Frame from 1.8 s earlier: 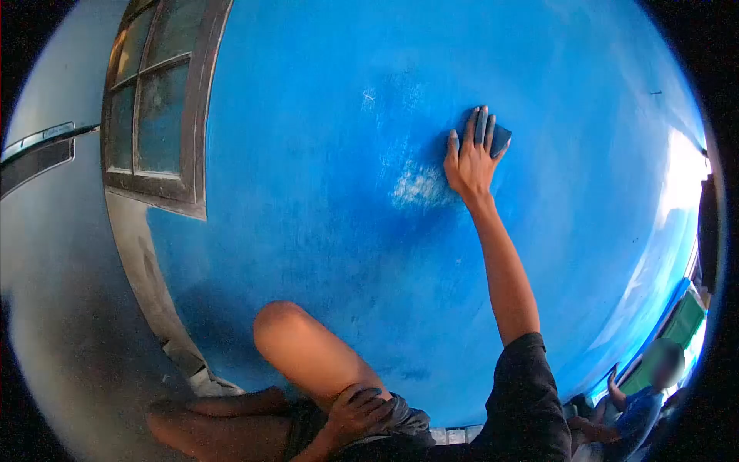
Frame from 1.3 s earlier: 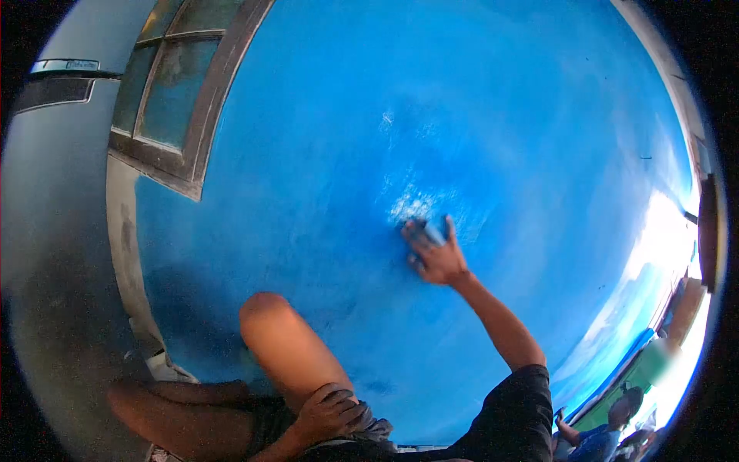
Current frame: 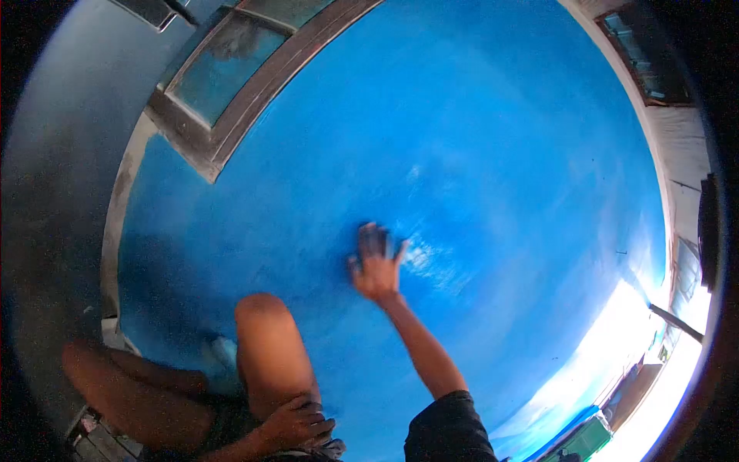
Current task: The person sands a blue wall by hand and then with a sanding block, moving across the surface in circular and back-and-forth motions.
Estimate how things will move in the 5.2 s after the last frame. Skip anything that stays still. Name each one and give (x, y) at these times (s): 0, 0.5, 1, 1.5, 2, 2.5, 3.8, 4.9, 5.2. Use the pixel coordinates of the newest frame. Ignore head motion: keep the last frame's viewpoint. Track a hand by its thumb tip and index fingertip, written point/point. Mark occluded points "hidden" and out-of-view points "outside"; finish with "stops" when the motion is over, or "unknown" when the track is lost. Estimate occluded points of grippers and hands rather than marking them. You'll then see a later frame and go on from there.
dark blue-gray sanding pad: (373, 241) (508, 263) (427, 418) (476, 375) (447, 226) (458, 226) (513, 338) (514, 337) (522, 354)
left hand: (329, 436)/(332, 425) (327, 431)/(329, 422) (345, 429)/(338, 423) (338, 431)/(334, 426) (327, 432)/(330, 422) (326, 435)/(329, 425) (337, 435)/(331, 424) unknown
right hand: (353, 258)/(364, 229) (490, 257)/(503, 241) (431, 409)/(437, 413) (486, 364)/(488, 375) (417, 227)/(435, 205) (434, 231)/(450, 208) (511, 321)/(526, 321) (510, 321)/(525, 323) (510, 340)/(532, 340)

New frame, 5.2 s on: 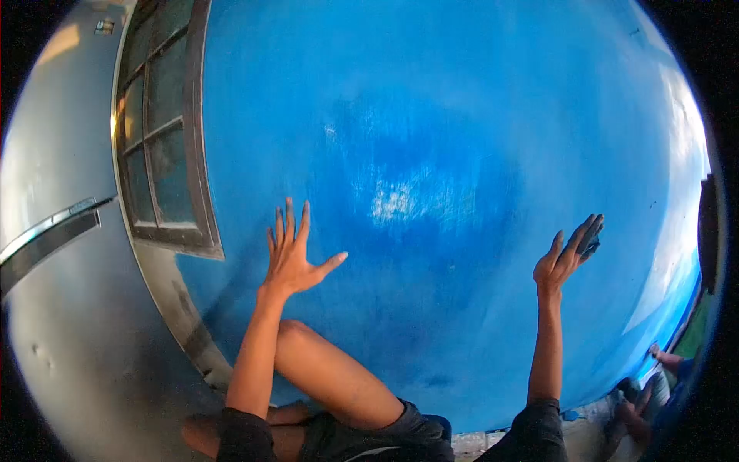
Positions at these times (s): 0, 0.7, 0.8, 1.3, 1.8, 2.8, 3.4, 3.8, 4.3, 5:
dark blue-gray sanding pad: (588, 243) (555, 278) (550, 282) (523, 308) (536, 330) (469, 247) (482, 248) (505, 250) (567, 288) (463, 380)
right hand: (564, 231)/(593, 215) (543, 280)/(566, 264) (545, 284)/(567, 267) (525, 314)/(529, 294) (530, 331)/(544, 310) (438, 260)/(456, 228) (448, 261)/(467, 229) (474, 260)/(494, 228) (554, 295)/(573, 269) (461, 382)/(461, 365)

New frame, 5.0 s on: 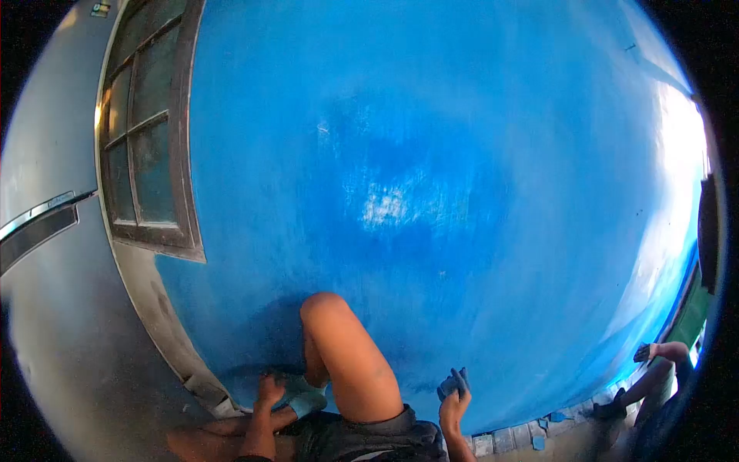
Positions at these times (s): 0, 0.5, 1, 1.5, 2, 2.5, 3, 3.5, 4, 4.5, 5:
dark blue-gray sanding pad: (453, 386) (443, 395) (446, 394) (459, 370) (519, 272) (514, 234) (506, 226) (488, 164) (428, 133) (389, 128) (565, 238)
left hand: (286, 378)/(274, 369) (296, 386)/(280, 375) (296, 386)/(281, 373) (294, 360)/(281, 346) (307, 386)/(305, 377) (307, 392)/(302, 377) (311, 390)/(307, 381) (311, 386)/(304, 379) (314, 389)/(308, 386) (316, 388)/(306, 382) (310, 383)/(301, 378)
right hand: (451, 388)/(450, 371) (442, 398)/(443, 382) (441, 399)/(441, 385) (450, 374)/(459, 356) (498, 274)/(515, 249) (488, 235)/(510, 209) (478, 229)/(500, 203) (453, 162)/(478, 139) (395, 138)/(420, 109) (363, 145)/(360, 112) (557, 223)/(576, 218)

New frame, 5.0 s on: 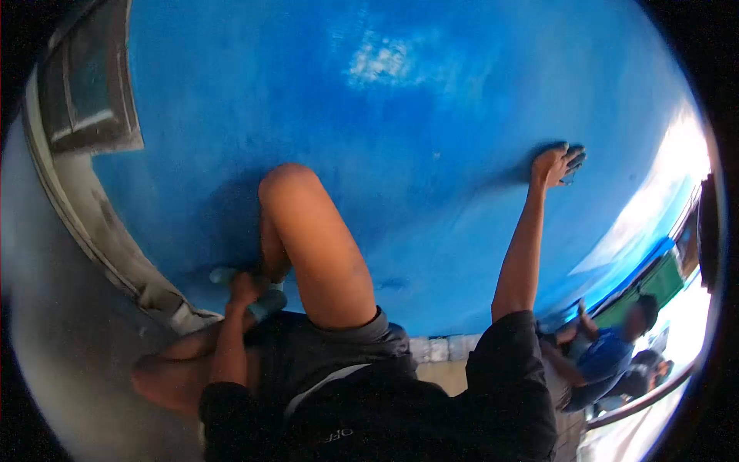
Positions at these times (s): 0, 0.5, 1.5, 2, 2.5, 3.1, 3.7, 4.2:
dark blue-gray sanding pad: (570, 163) (566, 172) (577, 134) (571, 106) (520, 48) (490, 43) (443, 36) (457, 44)
right hand: (567, 144)/(585, 149) (555, 154)/(574, 153) (561, 114)/(584, 115) (545, 88)/(579, 84) (484, 32)/(518, 25) (436, 34)/(468, 8) (392, 59)/(403, 18) (428, 53)/(456, 22)

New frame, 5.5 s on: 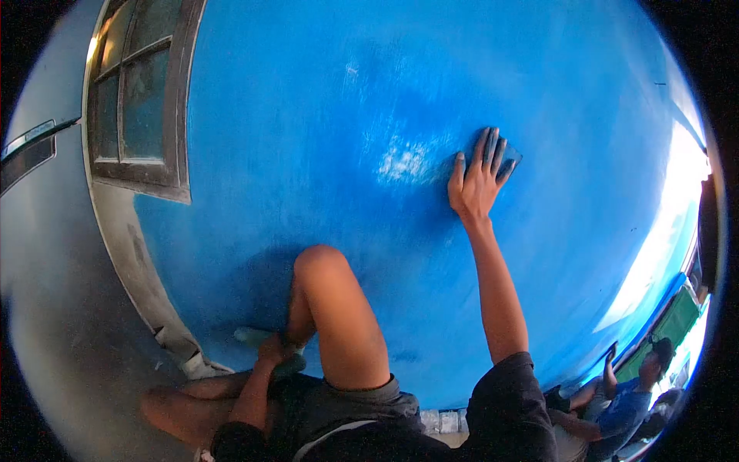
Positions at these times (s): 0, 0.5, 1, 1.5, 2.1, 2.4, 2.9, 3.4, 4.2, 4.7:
left hand: (296, 346)/(284, 335) (293, 347)/(276, 327) (291, 350)/(282, 350) (295, 352)/(287, 350) (295, 352)/(287, 350) (289, 352)/(284, 348) (278, 346)/(274, 344) (280, 347)/(270, 343) (285, 350)/(277, 347) (283, 349)/(275, 341)

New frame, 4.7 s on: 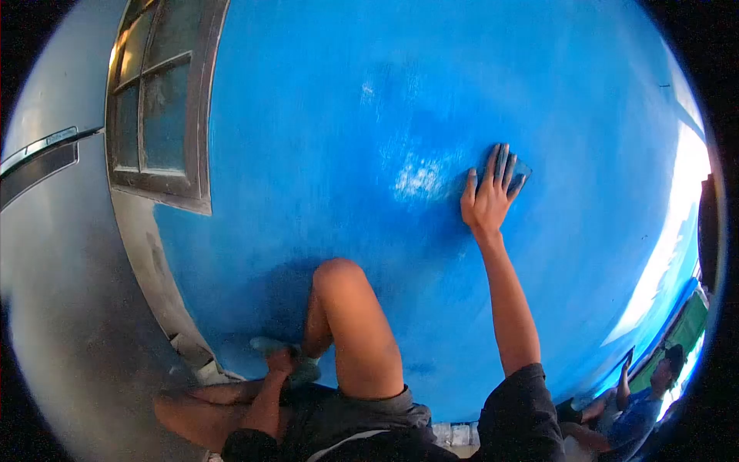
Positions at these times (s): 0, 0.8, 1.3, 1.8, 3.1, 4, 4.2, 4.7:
dark blue-gray sanding pad: hidden (511, 168) (511, 169) (510, 169) (513, 169) (522, 169) (509, 178) (527, 197)
left hand: (299, 359)/(290, 351) (298, 352)/(293, 350) (304, 352)/(295, 348) (304, 353)/(292, 340) (284, 348)/(274, 342) (287, 351)/(281, 348) (293, 353)/(287, 346) (303, 355)/(294, 345)

